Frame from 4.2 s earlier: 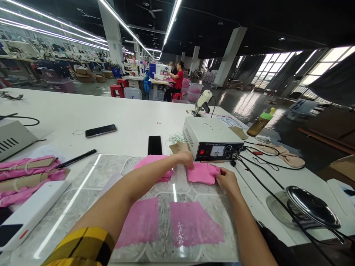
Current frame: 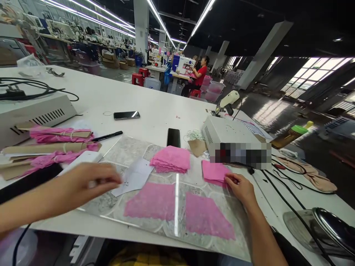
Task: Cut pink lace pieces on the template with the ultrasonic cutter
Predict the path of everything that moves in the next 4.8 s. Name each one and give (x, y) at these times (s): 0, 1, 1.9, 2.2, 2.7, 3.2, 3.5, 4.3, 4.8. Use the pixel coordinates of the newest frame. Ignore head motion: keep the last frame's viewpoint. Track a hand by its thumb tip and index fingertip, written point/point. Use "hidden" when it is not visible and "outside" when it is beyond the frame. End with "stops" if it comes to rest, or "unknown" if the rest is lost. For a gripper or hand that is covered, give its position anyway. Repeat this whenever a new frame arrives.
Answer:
left hand: (175, 179)/(172, 174) (216, 168)/(214, 165) (193, 218)/(192, 224) (191, 217)/(188, 221) (195, 220)/(191, 223) (195, 219)/(192, 222) (196, 219)/(192, 222) (222, 222)/(222, 229) (205, 200)/(197, 203)
right hand: (225, 176)/(225, 176) (227, 173)/(223, 173) (232, 231)/(224, 224) (238, 230)/(233, 227) (235, 224)/(235, 231) (232, 221)/(233, 228) (232, 220)/(228, 213) (229, 216)/(229, 217) (234, 224)/(232, 225)

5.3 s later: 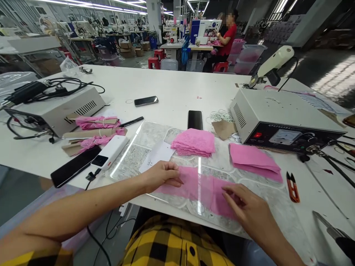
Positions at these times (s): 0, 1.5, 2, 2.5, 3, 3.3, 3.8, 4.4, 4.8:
sheer pink fabric piece: (200, 188) (179, 182) (182, 181) (172, 172) stops
sheer pink fabric piece: (208, 192) (184, 182) (215, 190) (232, 199) (225, 195) (228, 195) (239, 199) stops
left hand: (187, 175)/(179, 176) (157, 184)/(154, 188) (170, 199)/(182, 185) (197, 202)/(210, 194) (205, 211)/(219, 199) (207, 215)/(221, 201) (219, 225)/(231, 210) (212, 213)/(219, 210) (211, 213)/(225, 211)
right hand: (225, 193)/(222, 192) (196, 175)/(193, 176) (213, 189)/(209, 184) (266, 202)/(263, 201) (249, 207)/(249, 213) (254, 207)/(253, 214) (276, 212)/(271, 213) (273, 219)/(270, 214) (286, 231)/(274, 218)

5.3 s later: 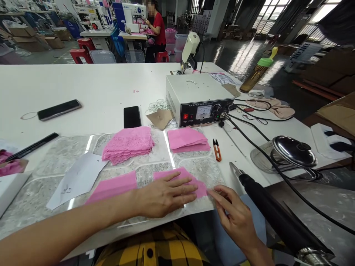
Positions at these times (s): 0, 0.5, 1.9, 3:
black ultrasonic cutter handpiece: (272, 211) (272, 211) (293, 213) (276, 208)
left hand: (183, 208)/(196, 198) (188, 211)/(198, 193) (191, 215)/(198, 195) (191, 216)/(198, 195)
right hand: (219, 198)/(207, 191) (220, 201)/(209, 194) (314, 217)/(286, 184) (272, 202)/(264, 198)

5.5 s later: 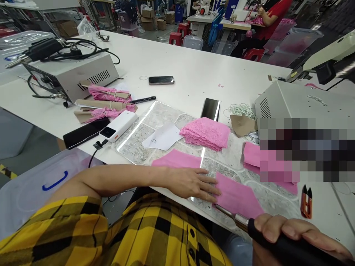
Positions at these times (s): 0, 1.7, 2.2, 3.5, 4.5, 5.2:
black ultrasonic cutter handpiece: hidden hidden (260, 215) hidden (182, 174) (169, 172)
left hand: (200, 196)/(213, 207) (179, 187)/(189, 183) (178, 192)/(189, 185) (154, 175)/(165, 171) (143, 169)/(158, 171) (145, 170)/(159, 171)

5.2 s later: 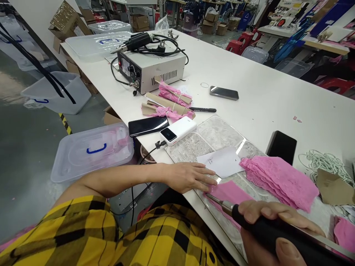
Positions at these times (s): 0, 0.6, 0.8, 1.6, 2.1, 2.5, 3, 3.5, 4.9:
black ultrasonic cutter handpiece: (280, 236) (278, 234) (281, 236) outside outside outside outside outside outside
left hand: (196, 186)/(208, 193) (197, 186)/(209, 194) (197, 186)/(209, 193) (249, 221)/(257, 217) (247, 226)/(256, 215) (246, 225)/(257, 217) (246, 226)/(255, 216) (245, 225)/(256, 217) (248, 228)/(260, 220)
right hand: (279, 232)/(284, 221) (273, 232)/(280, 224) (274, 233)/(281, 224) outside outside outside outside outside outside

